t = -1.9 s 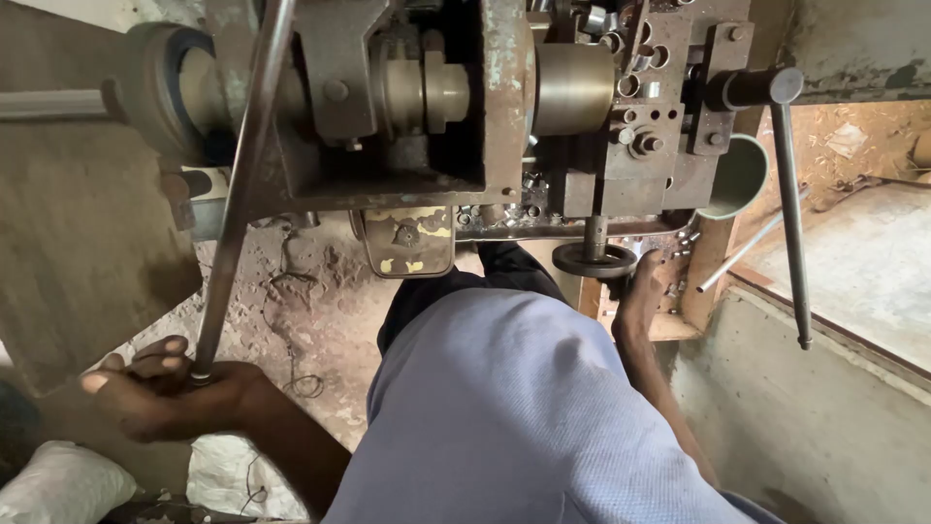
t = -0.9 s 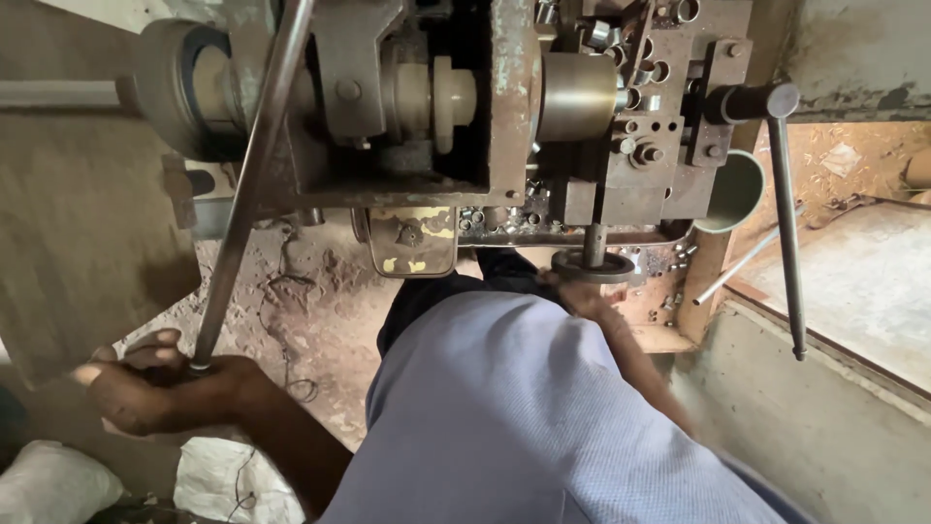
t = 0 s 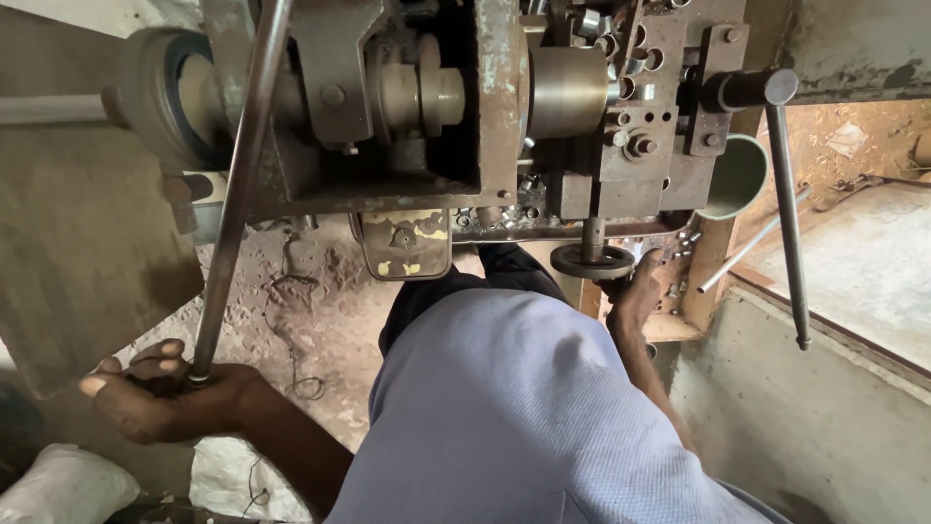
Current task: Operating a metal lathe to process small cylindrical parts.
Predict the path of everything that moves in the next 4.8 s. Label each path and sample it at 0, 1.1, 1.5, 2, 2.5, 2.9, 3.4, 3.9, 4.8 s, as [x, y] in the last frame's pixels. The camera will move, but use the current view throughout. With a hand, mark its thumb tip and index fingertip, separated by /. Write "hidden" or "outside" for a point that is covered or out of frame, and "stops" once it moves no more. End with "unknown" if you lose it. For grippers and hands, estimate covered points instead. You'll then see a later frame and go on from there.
left hand: [134, 383]/[106, 366] [168, 368]/[104, 376] [105, 389]/[99, 362] [75, 398]/[123, 355] [145, 369]/[89, 384] [109, 390]/[121, 351] [154, 366]/[99, 382] [98, 393]/[121, 346] [126, 401]/[83, 374]
right hand: [658, 255]/[615, 274] [577, 289]/[565, 297] [560, 273]/[552, 255] [565, 277]/[566, 268] [664, 249]/[616, 271] [661, 245]/[614, 262] [619, 271]/[610, 275] [566, 265]/[551, 253] [661, 255]/[613, 273]

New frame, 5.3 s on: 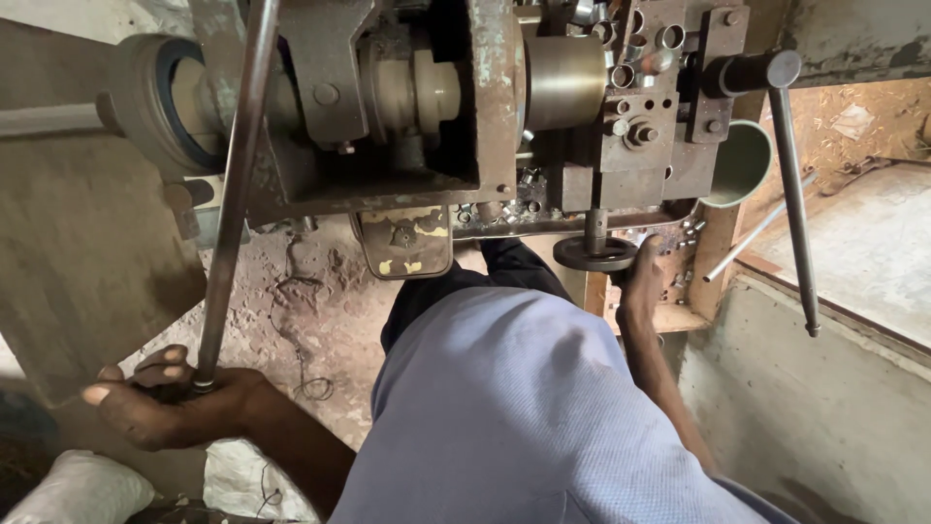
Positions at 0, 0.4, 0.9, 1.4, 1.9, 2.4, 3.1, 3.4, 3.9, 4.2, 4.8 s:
long steel lever: [234, 192] [237, 190] [258, 194] [241, 193] [237, 198] [239, 196] [257, 209] [231, 198] [236, 195] [240, 196] [232, 197]
left hand: [100, 407]/[118, 356] [150, 374]/[108, 371] [137, 391]/[123, 369] [92, 400]/[124, 352] [88, 411]/[133, 363] [96, 407]/[119, 355] [107, 442]/[180, 345] [67, 445]/[109, 373] [91, 416]/[147, 397] [88, 398]/[151, 388] [85, 398]/[147, 381]
right hand: [659, 238]/[615, 251] [592, 257]/[585, 245] [583, 262]/[569, 255] [575, 269]/[579, 256] [661, 250]/[615, 263] [652, 251]/[606, 273] [558, 268]/[554, 259] [547, 270]/[547, 259] [559, 284]/[566, 266] [658, 254]/[615, 262] [659, 251]/[612, 258]

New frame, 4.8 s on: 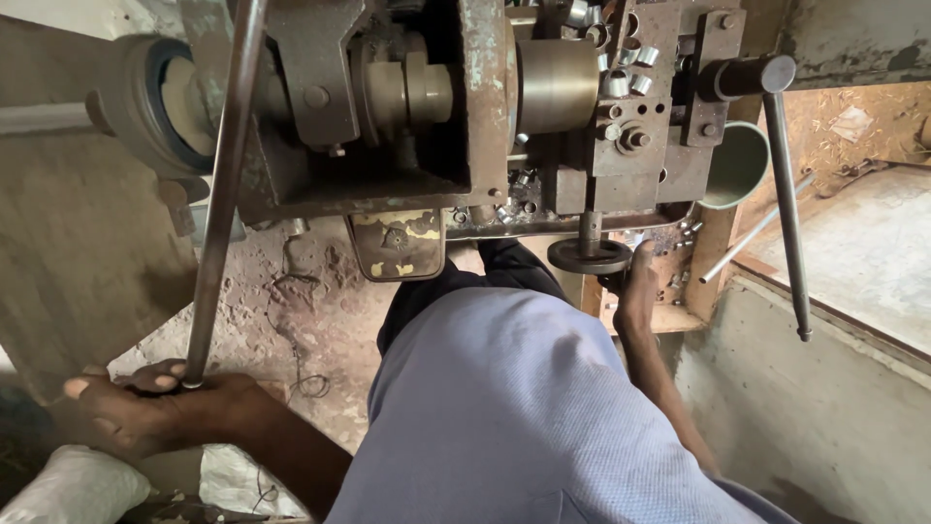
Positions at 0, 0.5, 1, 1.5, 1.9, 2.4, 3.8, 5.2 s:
left hand: [75, 397]/[139, 379] [89, 380]/[130, 350] [91, 393]/[96, 360] [73, 389]/[125, 368] [74, 390]/[116, 356] [83, 401]/[149, 379] [90, 398]/[101, 397] [132, 368]/[83, 366]
right hand: [654, 246]/[608, 253] [614, 269]/[606, 277] [562, 264]/[560, 253] [553, 279]/[555, 274] [659, 248]/[612, 267] [654, 239]/[613, 269] [570, 271]/[571, 252] [583, 249]/[573, 253]

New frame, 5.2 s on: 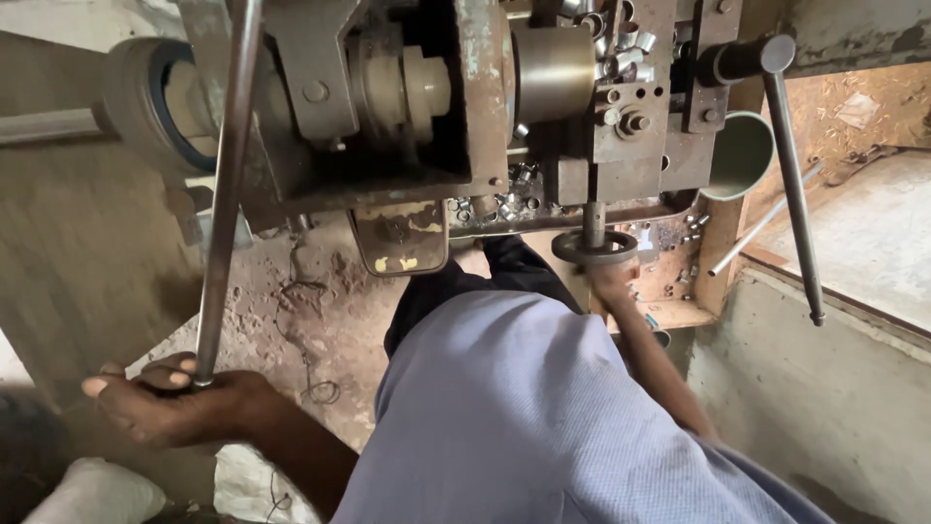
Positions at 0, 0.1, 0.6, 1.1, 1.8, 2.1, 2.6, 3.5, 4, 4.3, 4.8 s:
left hand: [133, 374]/[84, 373] [139, 377]/[83, 378] [130, 394]/[117, 375] [88, 400]/[148, 379] [82, 408]/[145, 382] [93, 407]/[153, 380] [94, 404]/[146, 381] [103, 406]/[138, 372] [87, 411]/[150, 388] [101, 419]/[137, 375] [93, 397]/[134, 360]
right hand: [585, 247]/[575, 252] [618, 257]/[610, 259] [565, 260]/[561, 251] [552, 268]/[552, 268] [661, 235]/[615, 253] [595, 249]/[585, 256] [565, 275]/[562, 276] [571, 266]/[573, 262] [664, 240]/[620, 263] [663, 236]/[615, 260] [613, 260]/[606, 261]

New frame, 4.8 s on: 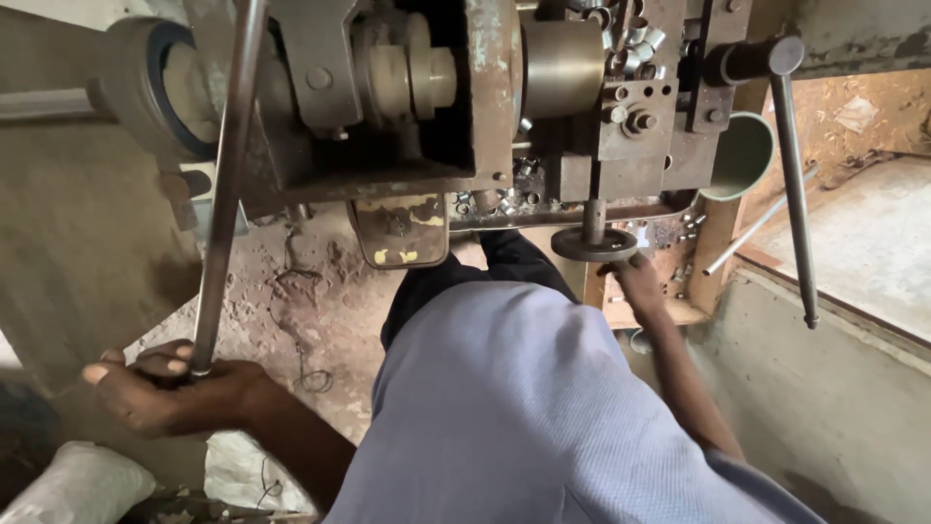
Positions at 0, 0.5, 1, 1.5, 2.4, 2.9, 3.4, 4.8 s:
left hand: [86, 378]/[128, 342] [127, 371]/[158, 355] [78, 386]/[143, 372] [84, 379]/[132, 350] [81, 382]/[129, 353] [135, 377]/[185, 367] [84, 391]/[146, 376] [155, 362]/[163, 367]
right hand: [613, 254]/[606, 255] [576, 259]/[561, 242] [568, 257]/[569, 242] [668, 237]/[625, 262] [609, 254]/[600, 254] [581, 251]/[566, 245] [576, 254]/[580, 244] [555, 245]/[559, 246]

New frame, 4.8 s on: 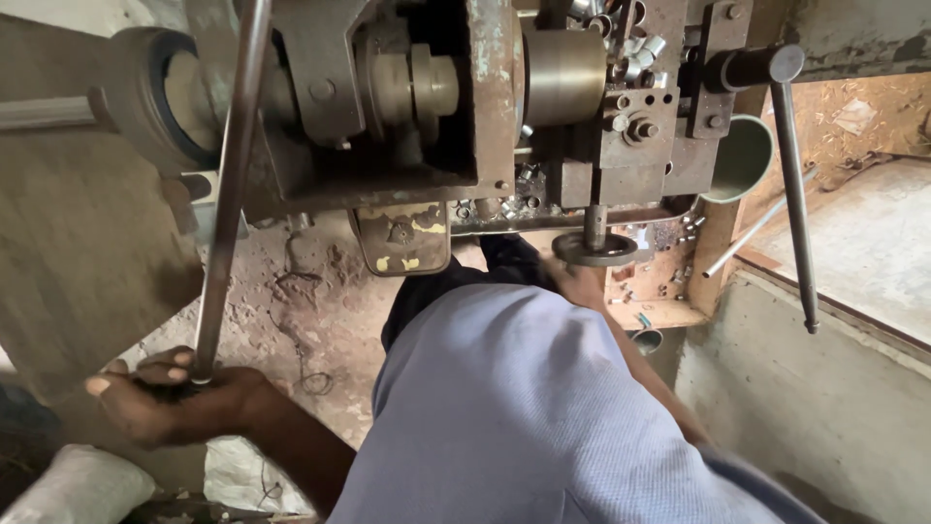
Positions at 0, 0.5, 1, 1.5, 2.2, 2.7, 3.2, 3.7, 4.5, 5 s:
left hand: [150, 362]/[159, 368] [155, 359]/[113, 358] [77, 379]/[132, 359] [79, 387]/[146, 376] [83, 393]/[144, 373] [89, 383]/[130, 351] [177, 364]/[134, 370] [80, 378]/[117, 352] [88, 380]/[124, 350] [94, 384]/[151, 364]
right hand: [552, 248]/[556, 250] [556, 264]/[557, 259] [596, 273]/[581, 275] [641, 245]/[605, 254] [665, 237]/[612, 253] [598, 265]/[590, 265] [576, 257]/[561, 246] [577, 260]/[572, 250] [666, 241]/[629, 274] [565, 251]/[575, 252]

